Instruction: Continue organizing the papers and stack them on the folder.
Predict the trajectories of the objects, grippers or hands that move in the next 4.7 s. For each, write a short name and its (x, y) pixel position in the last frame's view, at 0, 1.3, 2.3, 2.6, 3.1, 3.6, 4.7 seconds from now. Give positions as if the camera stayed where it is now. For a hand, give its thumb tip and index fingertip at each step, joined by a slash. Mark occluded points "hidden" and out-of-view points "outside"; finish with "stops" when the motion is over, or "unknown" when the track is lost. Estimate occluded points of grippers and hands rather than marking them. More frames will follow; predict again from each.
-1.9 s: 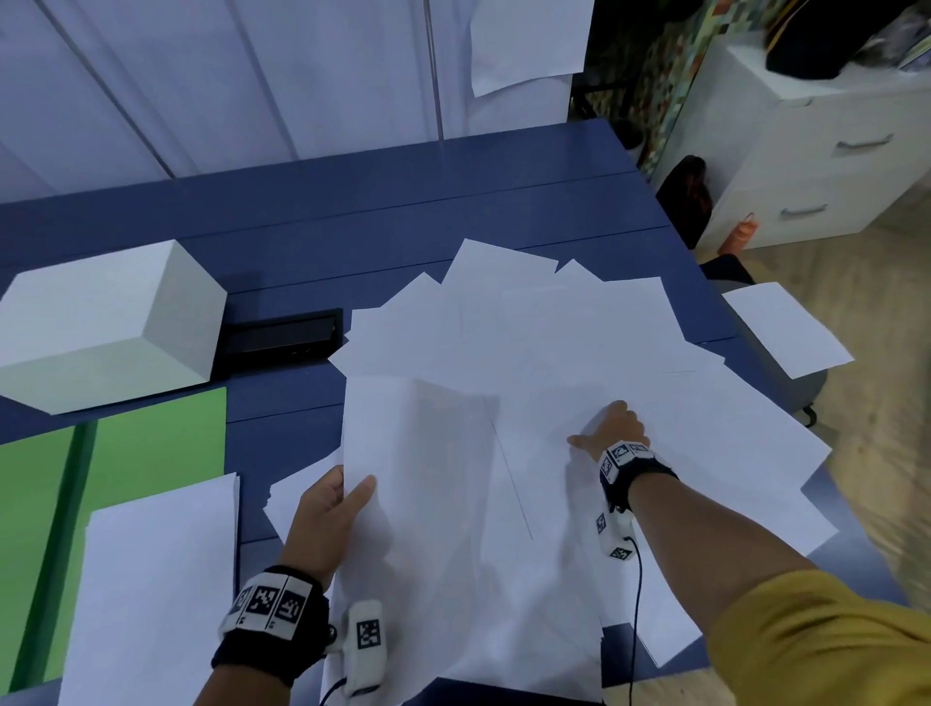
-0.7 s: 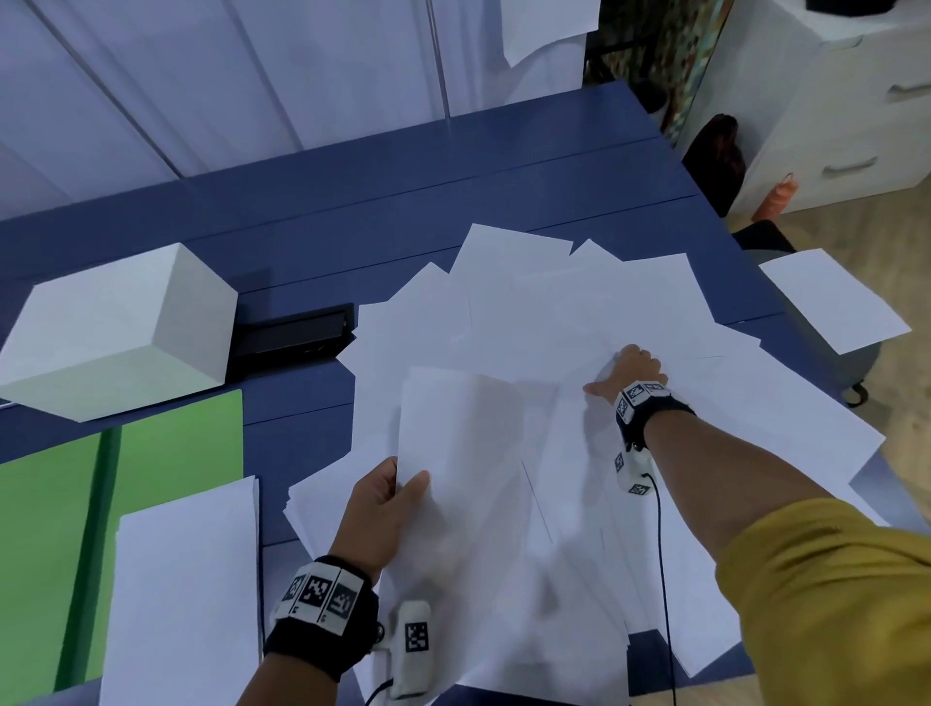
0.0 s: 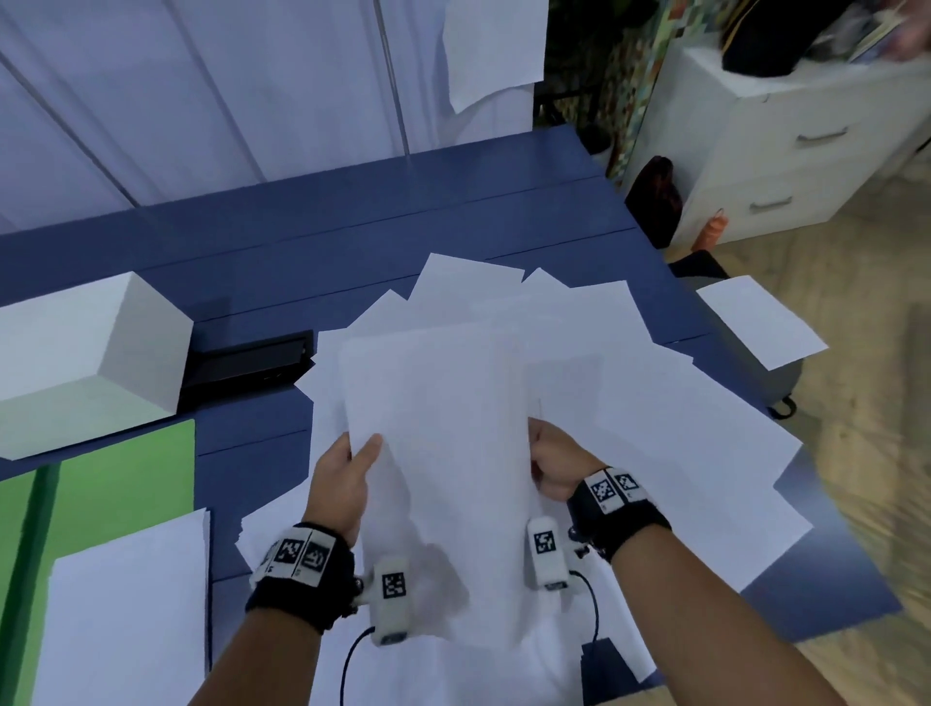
bundle of white paper sheets: (439, 473) (454, 521) (512, 502) (529, 500) (533, 506) (507, 451) (438, 397)
left hand: (379, 436)/(390, 430) (389, 497)/(389, 500) (429, 477)/(430, 471) (445, 478)/(446, 470) (452, 476)/(451, 479) (429, 444)/(430, 446) (371, 409)/(336, 382)
right hand: (506, 466)/(484, 439) (567, 431)/(574, 432) (487, 360)/(490, 356) (459, 360)/(464, 357) (469, 331)/(466, 338) (468, 359)/(474, 358) (510, 397)/(508, 370)

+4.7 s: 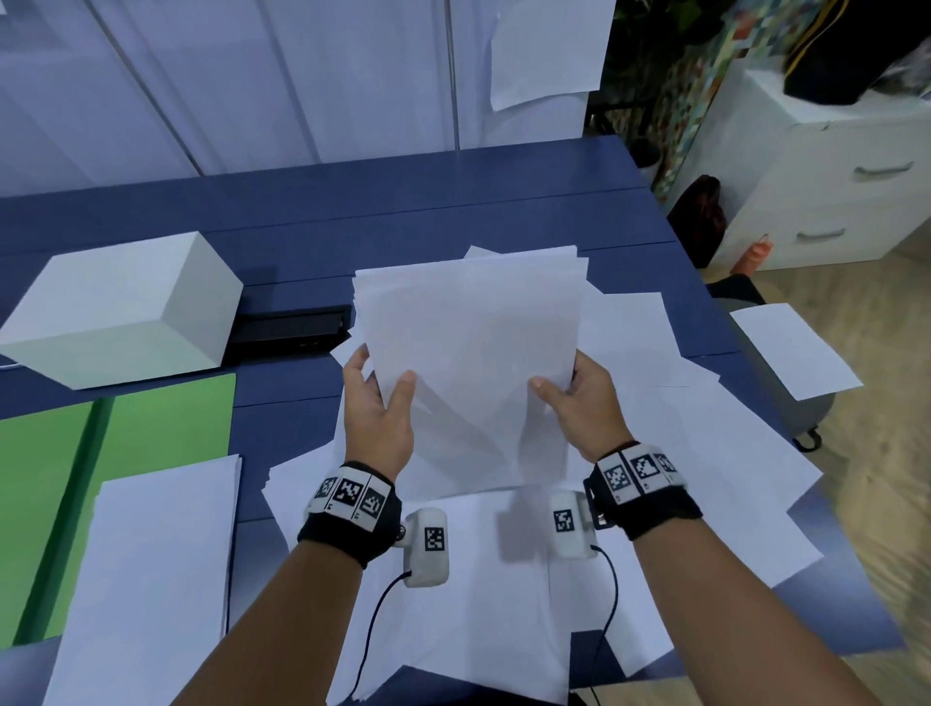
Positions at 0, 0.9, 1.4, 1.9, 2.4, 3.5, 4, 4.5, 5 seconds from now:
bundle of white paper sheets: (468, 371) (472, 399) (463, 398) (463, 423) (455, 415) (158, 594) (156, 598) (152, 568) (152, 568)
left hand: (406, 374)/(377, 345) (388, 413)/(398, 405) (394, 432)/(395, 444) (394, 456)/(392, 471) (381, 448)/(374, 467) (68, 610)/(73, 594) (77, 607)/(71, 601) (117, 563)/(95, 545) (355, 490)/(347, 475)
right hand: (535, 380)/(537, 355) (527, 416)/(526, 398) (526, 419)/(523, 403) (525, 443)/(521, 426) (516, 435)/(510, 426) (215, 574)/(235, 570) (206, 571)/(242, 546) (249, 521)/(279, 513) (530, 473)/(569, 456)

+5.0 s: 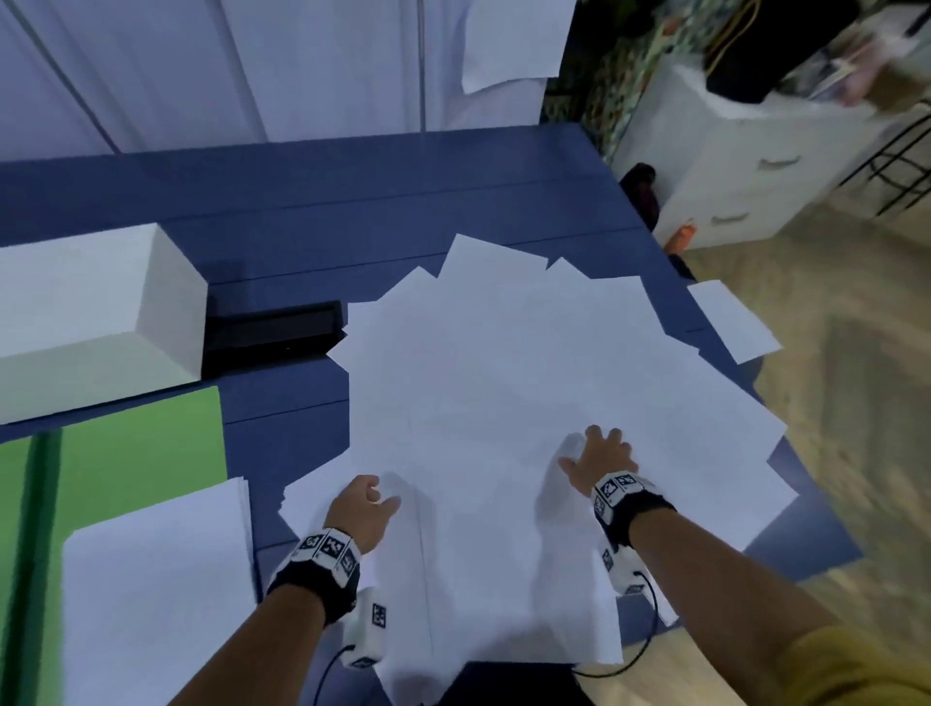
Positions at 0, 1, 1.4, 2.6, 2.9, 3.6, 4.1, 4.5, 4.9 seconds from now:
bundle of white paper sheets: hidden (525, 503) (525, 495) (528, 471) (533, 469) (557, 378) (533, 511) (518, 516) (526, 513)
left hand: (395, 497)/(378, 482) (448, 452)/(444, 456) (443, 461)/(435, 456) (445, 480)/(412, 461) (454, 490)/(420, 470) (473, 368)/(451, 353) (454, 464)/(452, 471) (438, 449)/(438, 467) (465, 466)/(460, 474)
right hand: (560, 457)/(591, 437) (592, 443)/(625, 420) (613, 430)/(628, 417) (620, 369)/(637, 381) (633, 335)/(652, 351) (629, 325)/(629, 315) (595, 440)/(603, 447) (575, 484)/(586, 493) (585, 498)/(602, 499)

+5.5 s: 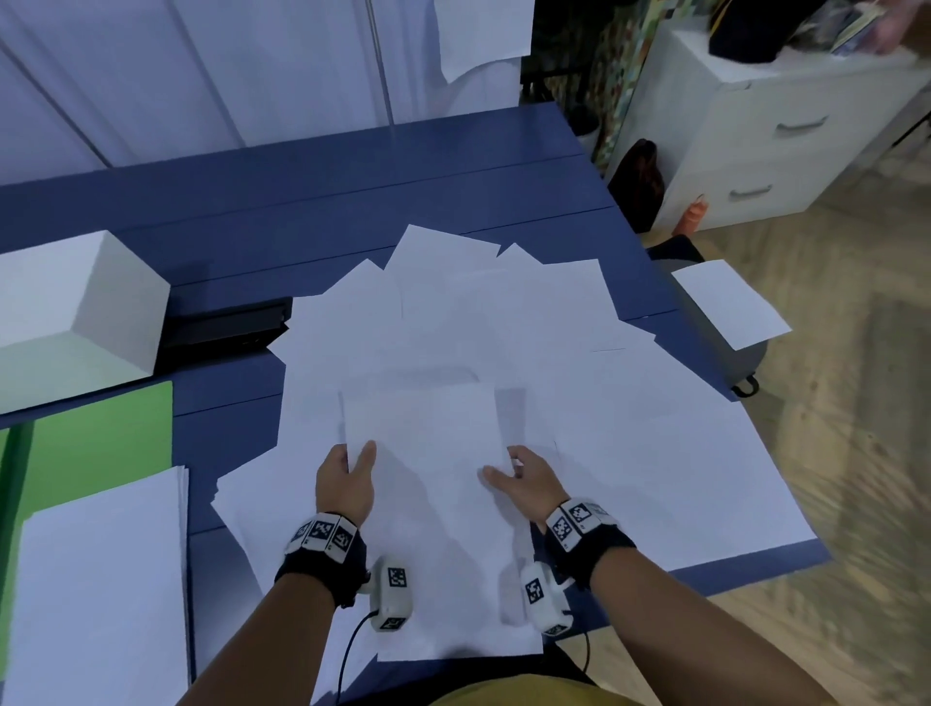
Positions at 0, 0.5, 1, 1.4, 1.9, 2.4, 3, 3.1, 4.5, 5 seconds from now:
bundle of white paper sheets: (433, 502) (425, 502) (425, 491) (443, 488) (452, 495) (470, 469) (492, 424) (494, 425) (409, 396) (413, 393)
left hand: (370, 442)/(356, 470) (360, 433)/(344, 443) (379, 434)/(374, 436) (406, 427)/(402, 434) (418, 432)/(414, 430) (442, 456)/(456, 424) (408, 398)/(413, 369) (405, 388)/(412, 372) (355, 428)/(335, 411) (359, 426)/(336, 408)
right hand: (481, 467)/(496, 459) (475, 511)/(494, 509) (714, 481)/(789, 487) (716, 492)/(786, 494) (709, 484)/(737, 494) (616, 405)/(620, 375) (478, 375)/(480, 371) (491, 365)/(476, 359) (461, 410)/(461, 387) (467, 408)/(467, 391)

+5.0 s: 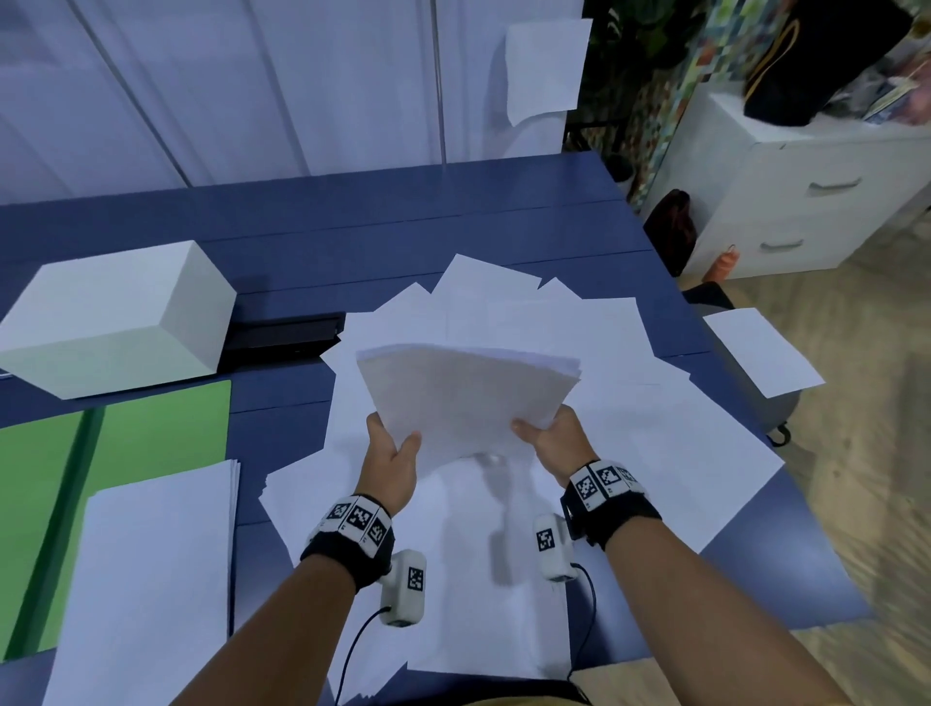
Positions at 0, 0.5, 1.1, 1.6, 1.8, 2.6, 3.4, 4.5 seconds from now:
bundle of white paper sheets: (465, 405) (459, 399) (304, 494) (166, 597) (154, 604) (152, 592) stops
left hand: (414, 431)/(391, 413) (393, 427)/(387, 441) (224, 506)/(218, 500) (90, 602)/(88, 591) (78, 616)/(75, 607) (103, 596)/(71, 579) (397, 497)/(373, 488) (404, 493)/(397, 471)
right hand: (513, 425)/(513, 409) (514, 423)/(508, 412) (366, 475)/(374, 476) (246, 573)/(239, 572) (225, 587)/(221, 574) (226, 554)/(252, 533) (539, 487)/(575, 471) (514, 484)/(521, 512)

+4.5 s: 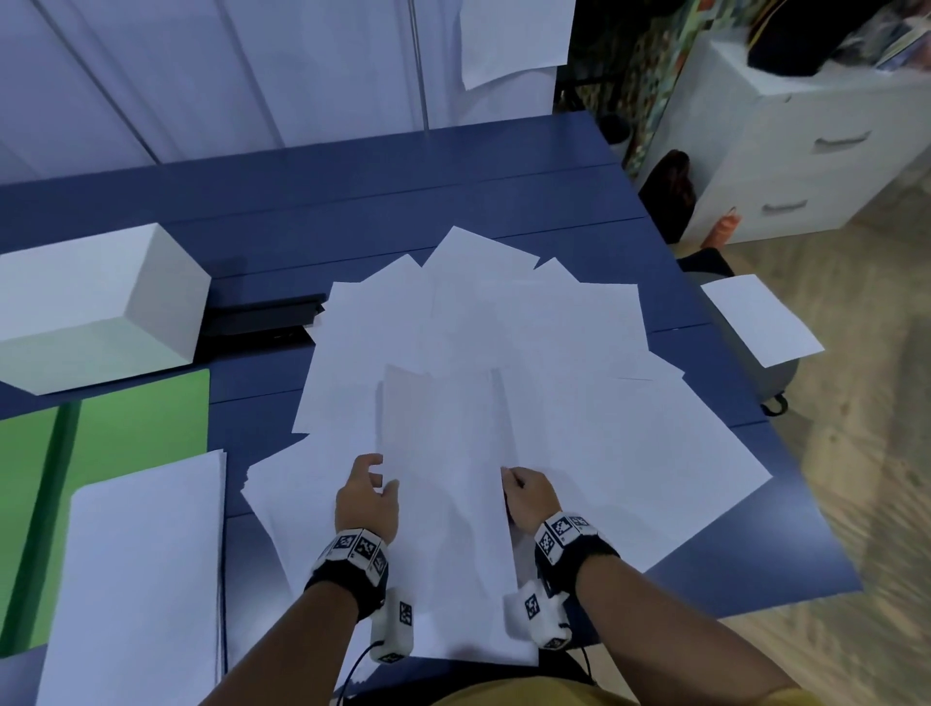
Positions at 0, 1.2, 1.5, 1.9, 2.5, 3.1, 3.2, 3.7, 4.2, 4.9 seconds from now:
bundle of white paper sheets: (448, 502) (453, 517) (453, 516) (451, 514) (452, 512) (457, 510) (460, 510) (459, 507) (442, 444) (451, 412)
left hand: (388, 482)/(381, 460) (377, 493)/(365, 462) (385, 496)/(367, 465) (392, 493)/(363, 472) (396, 491)/(375, 479) (404, 487)/(391, 476) (406, 487)/(394, 476) (415, 493)/(382, 466) (397, 480)/(397, 468) (395, 469)/(387, 446)
right hand: (502, 469)/(509, 497) (520, 479)/(537, 488) (518, 479)/(537, 487) (516, 479)/(533, 488) (517, 478)/(522, 489) (515, 474)/(517, 451) (515, 475)/(514, 454) (514, 476)/(508, 457) (523, 455)/(528, 448) (514, 431)/(510, 408)

